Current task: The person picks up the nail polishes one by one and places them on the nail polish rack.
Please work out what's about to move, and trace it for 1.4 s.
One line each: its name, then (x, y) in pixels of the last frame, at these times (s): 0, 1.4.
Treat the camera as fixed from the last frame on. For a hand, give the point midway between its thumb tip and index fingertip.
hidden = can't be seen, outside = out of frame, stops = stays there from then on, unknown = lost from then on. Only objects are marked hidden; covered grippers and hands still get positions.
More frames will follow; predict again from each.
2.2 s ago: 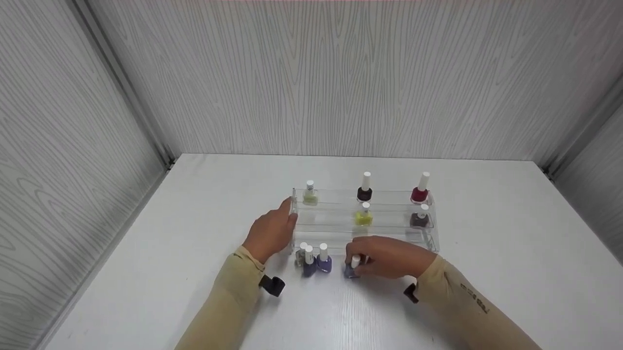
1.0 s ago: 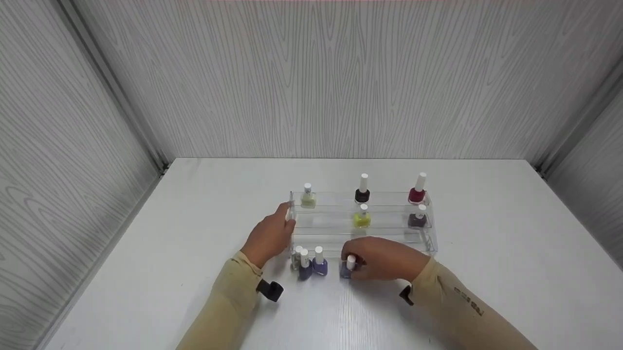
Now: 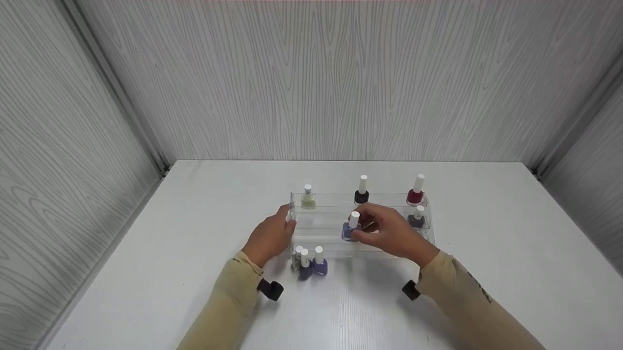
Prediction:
right hand: (348, 226) (339, 216)

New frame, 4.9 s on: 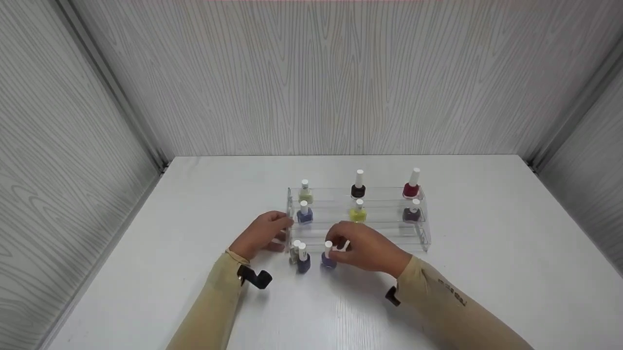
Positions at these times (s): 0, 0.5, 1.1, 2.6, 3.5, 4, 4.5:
left hand: (289, 215) (289, 216) (289, 216) (286, 202) stops

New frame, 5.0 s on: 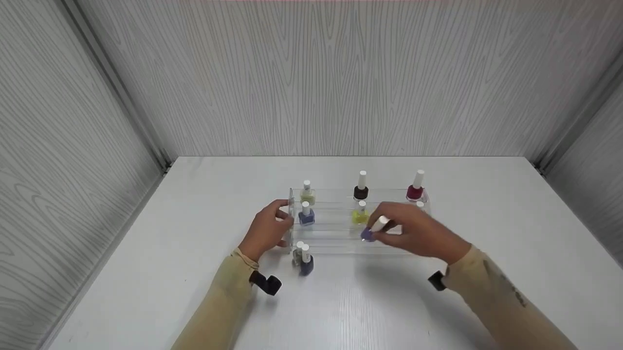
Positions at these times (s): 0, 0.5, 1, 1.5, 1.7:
purple nail polish bottle: (372, 231) (417, 233) stops
right hand: (366, 231) (410, 232) (413, 234) (417, 225) (416, 204)

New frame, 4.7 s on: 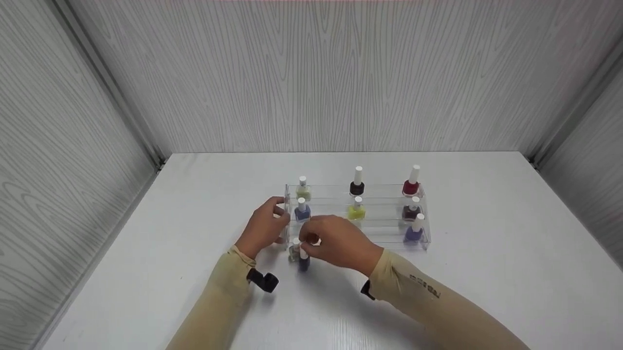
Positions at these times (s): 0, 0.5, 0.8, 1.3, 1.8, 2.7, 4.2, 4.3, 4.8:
dark navy nail polish bottle: (304, 260) (308, 259) (318, 257) (315, 258) (325, 259) stops
right hand: (299, 240) (306, 241) (313, 242) (313, 252) (318, 256) (318, 254) (323, 257) stops

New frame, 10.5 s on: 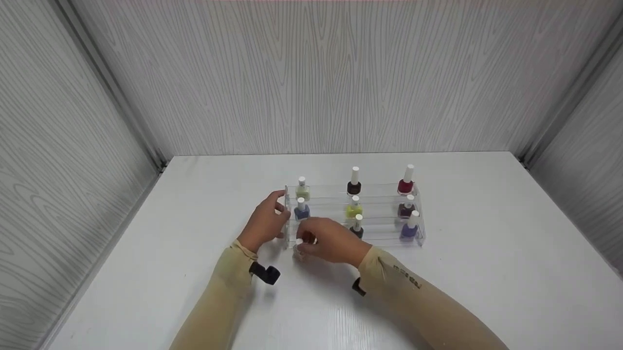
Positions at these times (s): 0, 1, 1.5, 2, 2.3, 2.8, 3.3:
clear glitter nail polish bottle: (299, 251) (298, 256) (298, 256) (297, 239) (303, 227) (299, 231) (299, 232)
right hand: (295, 241) (292, 250) (293, 249) (293, 231) (299, 219) (295, 220) (294, 220)

